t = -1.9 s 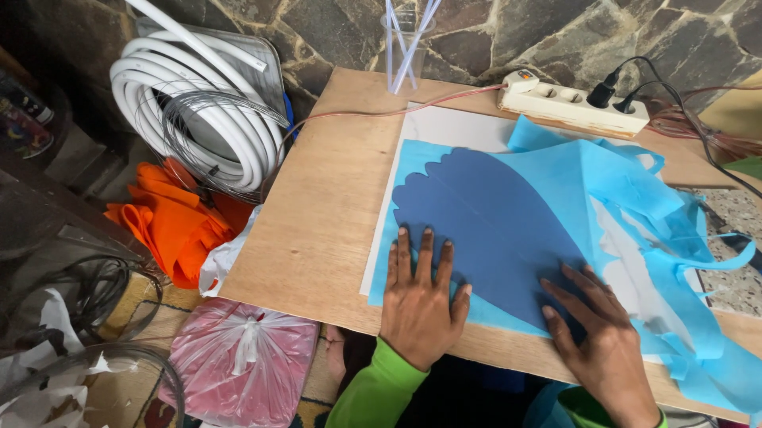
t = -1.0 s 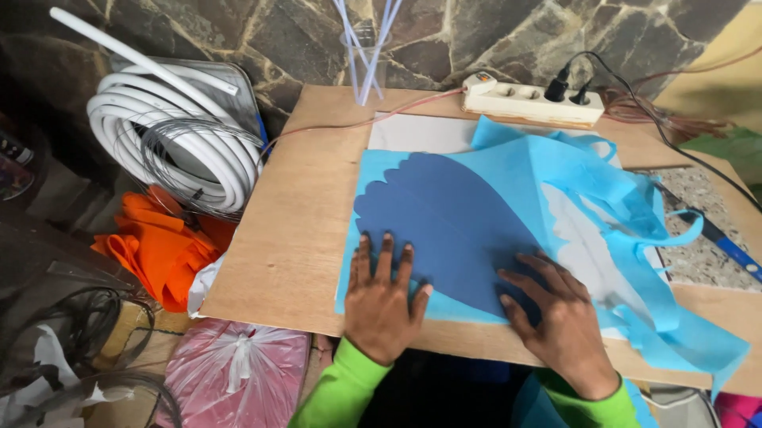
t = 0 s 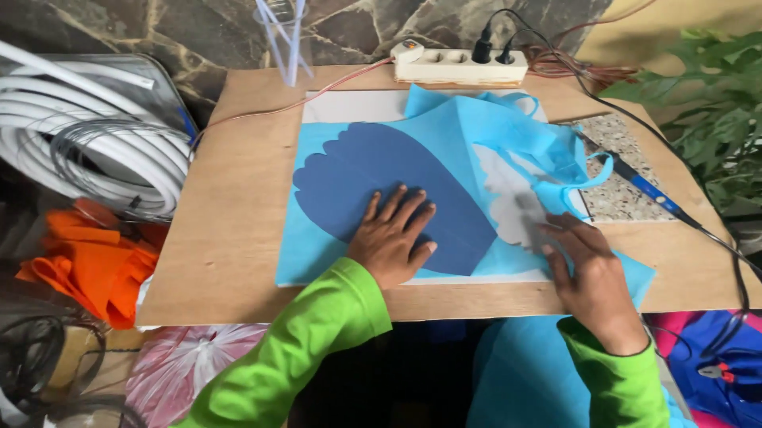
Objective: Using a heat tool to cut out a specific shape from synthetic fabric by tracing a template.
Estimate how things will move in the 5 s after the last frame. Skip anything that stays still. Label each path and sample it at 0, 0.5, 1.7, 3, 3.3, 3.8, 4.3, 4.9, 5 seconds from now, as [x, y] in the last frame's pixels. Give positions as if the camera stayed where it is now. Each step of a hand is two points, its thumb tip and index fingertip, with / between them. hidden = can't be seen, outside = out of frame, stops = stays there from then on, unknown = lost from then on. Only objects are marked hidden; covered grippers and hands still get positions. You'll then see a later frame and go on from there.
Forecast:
blue and black soldering iron: [643, 185] [643, 185] [635, 179] outside [664, 219] [576, 202] [546, 149] [558, 136] [556, 142]
left hand: [433, 246]/[433, 207] [442, 245]/[452, 220] [461, 257]/[470, 219] stops
right hand: [550, 250]/[538, 224] [494, 301]/[479, 271] [646, 185]/[653, 166] outside/[739, 220] [683, 212]/[648, 208] [579, 203]/[550, 197] [564, 192]/[526, 136] [554, 161]/[541, 106] [557, 166]/[543, 117]

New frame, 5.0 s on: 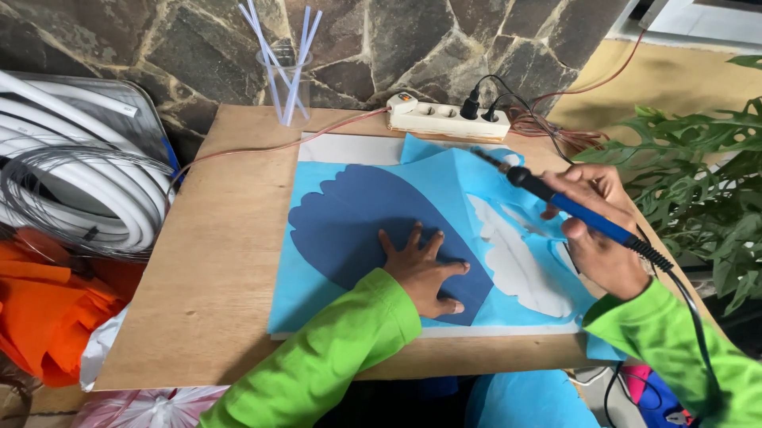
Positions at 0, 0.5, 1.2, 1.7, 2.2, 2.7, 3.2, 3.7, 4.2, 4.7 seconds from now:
blue and black soldering iron: [566, 204] [548, 236] [530, 228] [530, 238] [540, 246] [547, 259] [556, 275] [565, 288] [574, 302] [582, 311]
left hand: [462, 311]/[468, 270] [462, 309]/[469, 265] [462, 307]/[469, 265] [462, 306]/[469, 266] [462, 298]/[469, 265] stops
right hand: [570, 227]/[549, 179] [516, 229]/[519, 218] [502, 222]/[505, 212] [500, 230]/[500, 224] [512, 244]/[511, 236] [520, 255]/[519, 253] [535, 274]/[528, 269] [548, 291]/[536, 283] [553, 308]/[543, 295] [563, 314]/[550, 304]

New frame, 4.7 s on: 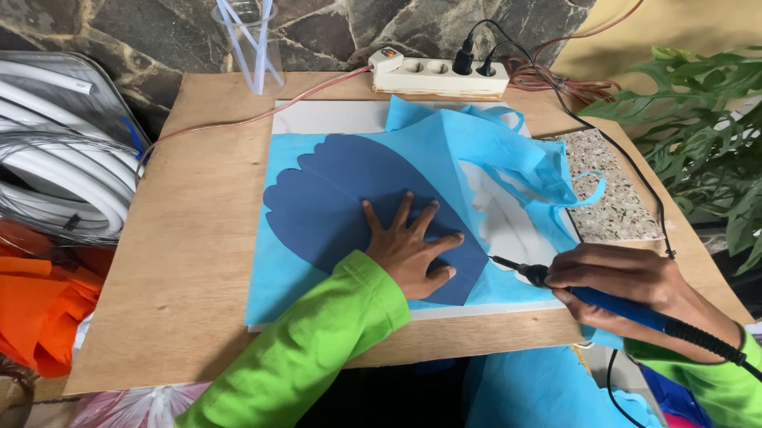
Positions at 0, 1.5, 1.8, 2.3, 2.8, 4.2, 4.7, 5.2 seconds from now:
blue and black soldering iron: [583, 294] [530, 236] [543, 246] [560, 267] [572, 283] [493, 224] [502, 221] [517, 243]
right hand: [561, 297]/[547, 286] [501, 226]/[500, 224] [513, 237]/[511, 236] [531, 265]/[528, 259] [552, 291]/[538, 277] [474, 239]/[481, 238] [485, 238]/[488, 234] [501, 262]/[502, 259]

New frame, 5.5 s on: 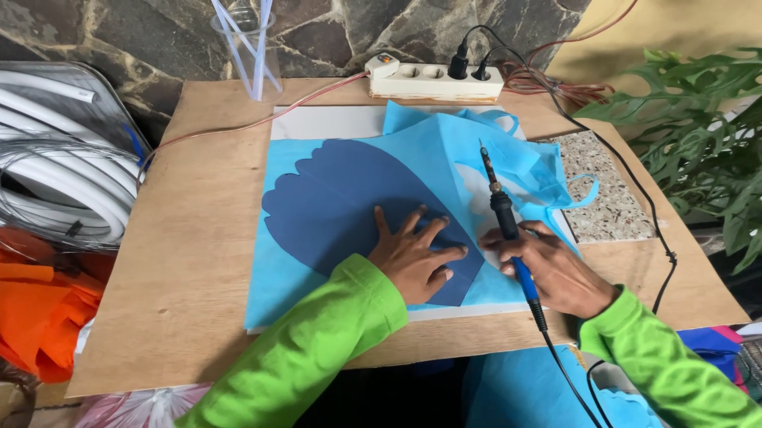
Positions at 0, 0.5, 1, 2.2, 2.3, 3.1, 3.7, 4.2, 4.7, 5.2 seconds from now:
blue and black soldering iron: [512, 246] [577, 270] [571, 284] [581, 307] [582, 308] [567, 296] [578, 310] [611, 307] [585, 337] [561, 331]
left hand: [444, 273]/[459, 256] [448, 273]/[472, 259] [448, 275]/[473, 261] [447, 274]/[472, 260] [447, 274]/[472, 260] [447, 275]/[472, 261] [448, 275]/[472, 262] [451, 276]/[472, 261] [452, 287]/[469, 268] [452, 288]/[469, 270]
right hand: [499, 268]/[499, 260] [567, 272]/[555, 260] [556, 280]/[547, 267] [561, 302]/[549, 292] [562, 304]/[550, 294] [550, 290]/[538, 278] [558, 306]/[546, 294] [588, 326]/[597, 293] [569, 333]/[563, 316] [542, 323]/[539, 311]

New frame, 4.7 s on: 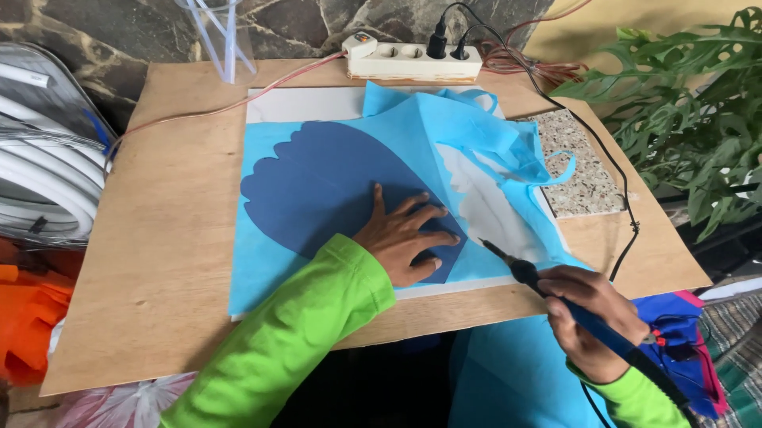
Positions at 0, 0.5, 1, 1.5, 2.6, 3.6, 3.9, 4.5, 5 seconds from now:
blue and black soldering iron: [566, 303] [543, 298] [527, 306] [514, 319] [495, 345] [536, 296] [532, 294] [514, 321] [504, 342]
right hand: [550, 300]/[544, 285] [525, 292]/[522, 281] [503, 298]/[504, 287] [487, 314]/[489, 299] [471, 348]/[472, 327] [518, 287]/[517, 278] [512, 284]/[512, 278] [490, 314]/[492, 302] [476, 341]/[479, 321]

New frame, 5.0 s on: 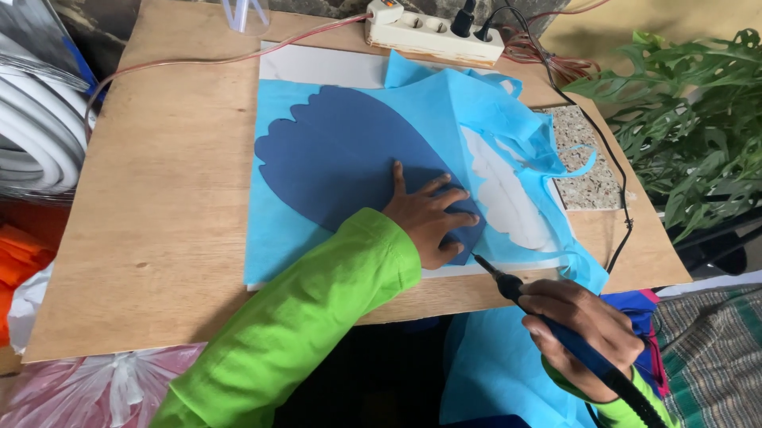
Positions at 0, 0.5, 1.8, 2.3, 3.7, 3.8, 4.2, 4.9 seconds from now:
blue and black soldering iron: [551, 325] [548, 336] [520, 261] [602, 250] [585, 280] [580, 282] [566, 295] [556, 317]
right hand: [523, 322]/[523, 303] [522, 337]/[522, 317] [508, 273]/[509, 271] [611, 254]/[588, 237] [571, 277]/[558, 260] [565, 279]/[553, 262] [547, 295]/[539, 275] [538, 320]/[530, 296]

